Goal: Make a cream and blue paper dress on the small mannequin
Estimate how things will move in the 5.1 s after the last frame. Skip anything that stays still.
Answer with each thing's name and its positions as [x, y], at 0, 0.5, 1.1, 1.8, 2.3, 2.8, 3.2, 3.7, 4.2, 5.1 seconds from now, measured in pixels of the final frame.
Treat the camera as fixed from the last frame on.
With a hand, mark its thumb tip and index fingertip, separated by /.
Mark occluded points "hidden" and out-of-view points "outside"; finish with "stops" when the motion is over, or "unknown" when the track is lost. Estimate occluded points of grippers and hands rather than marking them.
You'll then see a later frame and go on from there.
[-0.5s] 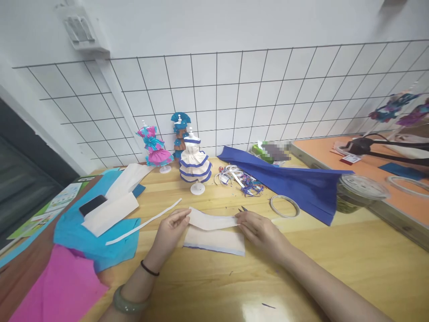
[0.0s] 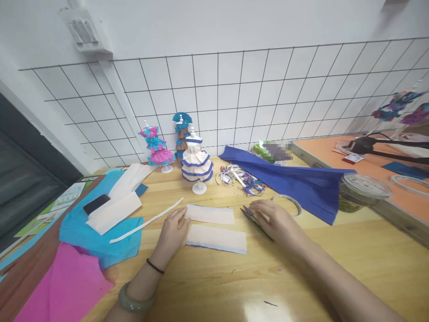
thin white tape roll: [287, 205] [285, 202] [283, 198] [216, 219] [212, 248] [204, 288] [210, 282] [212, 280] stops
yellow and black thread snips: [258, 224] [258, 224] [258, 224] [258, 224] [258, 224] [255, 223] [260, 224] [253, 275] [242, 267] [250, 266]
left hand: [189, 217]/[189, 208] [186, 215]/[187, 204] [204, 232]/[208, 222] [215, 255]/[217, 239] [216, 272]/[213, 254] [223, 271]/[220, 252] [226, 276]/[227, 255] [227, 272]/[227, 259] [226, 272]/[226, 258] [226, 272]/[227, 261]

